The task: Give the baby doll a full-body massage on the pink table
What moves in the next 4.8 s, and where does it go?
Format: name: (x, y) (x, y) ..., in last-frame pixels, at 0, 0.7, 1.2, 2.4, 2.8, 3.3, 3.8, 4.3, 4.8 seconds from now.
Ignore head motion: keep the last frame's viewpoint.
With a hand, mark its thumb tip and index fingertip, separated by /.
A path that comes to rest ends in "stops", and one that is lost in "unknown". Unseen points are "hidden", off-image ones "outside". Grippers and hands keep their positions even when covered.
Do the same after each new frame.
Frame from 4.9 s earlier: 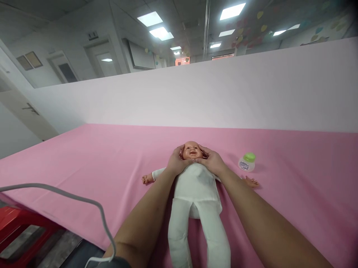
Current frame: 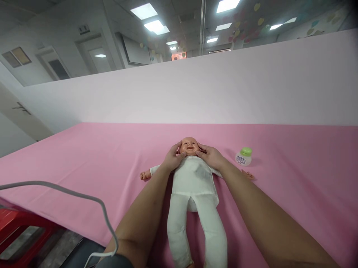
baby doll in white outfit: (193, 180) (193, 180) (194, 179) (198, 190) (198, 190) (198, 190) (198, 190) (196, 195) (194, 192)
left hand: (187, 153)/(182, 143) (181, 147)/(181, 142) (182, 144)/(185, 140) (230, 143)/(240, 152) (217, 144)/(228, 147) (187, 149)/(205, 145) (174, 161)/(196, 156) (190, 239)/(196, 201) (194, 239)/(200, 204)
right hand: (196, 152)/(194, 143) (195, 150)/(194, 143) (207, 147)/(205, 141) (251, 160)/(239, 143) (247, 151)/(241, 139) (197, 159)/(195, 142) (172, 189)/(175, 160) (212, 224)/(200, 195) (197, 202)/(190, 179)

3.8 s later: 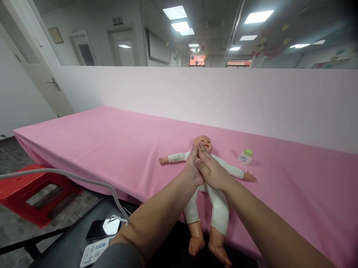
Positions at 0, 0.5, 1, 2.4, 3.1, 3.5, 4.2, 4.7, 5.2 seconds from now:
baby doll in white outfit: (205, 179) (203, 176) (201, 174) (200, 172) (203, 172) stops
left hand: (195, 144)/(210, 145) (201, 193)/(206, 174) (202, 197)/(208, 178) (202, 165)/(202, 153) (197, 182)/(192, 158) (193, 183)/(193, 159) (198, 195)/(209, 172) (192, 166)/(192, 150) (192, 170)/(192, 153)
right hand: (195, 159)/(195, 143) (216, 190)/(209, 172) (206, 177)/(201, 162) (211, 189)/(209, 167) (209, 194)/(198, 177) (210, 169)/(206, 156) (214, 174)/(211, 158) (215, 174)/(213, 157) (214, 202)/(200, 180)

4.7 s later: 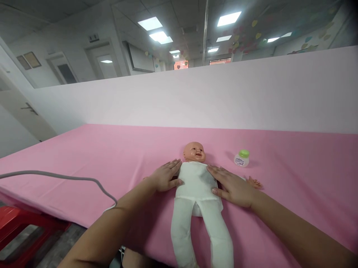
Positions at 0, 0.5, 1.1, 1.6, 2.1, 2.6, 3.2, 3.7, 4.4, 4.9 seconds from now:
left hand: (183, 183)/(182, 162) (184, 189)/(183, 166) (184, 190)/(183, 166) (198, 248)/(211, 201) (192, 186)/(192, 165) (188, 187)/(185, 163) (189, 193)/(185, 163) (202, 238)/(208, 191) (191, 186)/(187, 163) (191, 188)/(187, 163)
right hand: (212, 191)/(207, 167) (213, 241)/(192, 207) (210, 185)/(207, 165) (209, 185)/(208, 166) (209, 187)/(207, 166) (204, 233)/(187, 205) (205, 183)/(204, 165) (208, 181)/(208, 167) (204, 196)/(199, 173) (201, 188)/(197, 168)

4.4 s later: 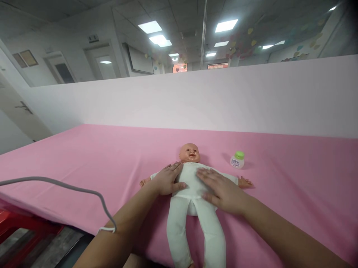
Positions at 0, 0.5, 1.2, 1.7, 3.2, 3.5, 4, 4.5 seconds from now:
left hand: (187, 187)/(184, 164) (187, 189)/(184, 165) (150, 178)/(153, 174) (147, 188)/(150, 184) (148, 170)/(147, 167) (151, 168)/(149, 169) (150, 171)/(148, 166) (149, 167)/(149, 169)
right hand: (200, 197)/(195, 174) (197, 189)/(194, 169) (240, 183)/(236, 179) (242, 187)/(240, 183) (243, 173)/(242, 171) (243, 172)/(241, 174) (246, 171)/(245, 170) (245, 171)/(242, 173)

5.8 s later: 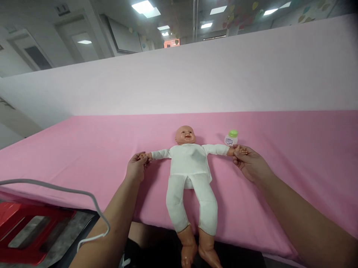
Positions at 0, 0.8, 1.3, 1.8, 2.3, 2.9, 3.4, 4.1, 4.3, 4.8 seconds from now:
left hand: (149, 156)/(145, 153) (149, 156)/(145, 153) (144, 154)/(145, 155) (150, 156)/(145, 153) (145, 154)/(146, 154) (152, 160)/(149, 157) (150, 169)/(149, 164) (157, 150)/(154, 144) (180, 157)/(184, 148) (170, 152)/(171, 144)
right hand: (234, 151)/(235, 147) (236, 150)/(236, 147) (236, 148)/(235, 151) (233, 153)/(235, 149) (236, 149)/(234, 151) (232, 152)/(233, 151) (229, 155)/(231, 151) (225, 143)/(225, 143) (200, 158)/(195, 152) (202, 153)/(199, 147)

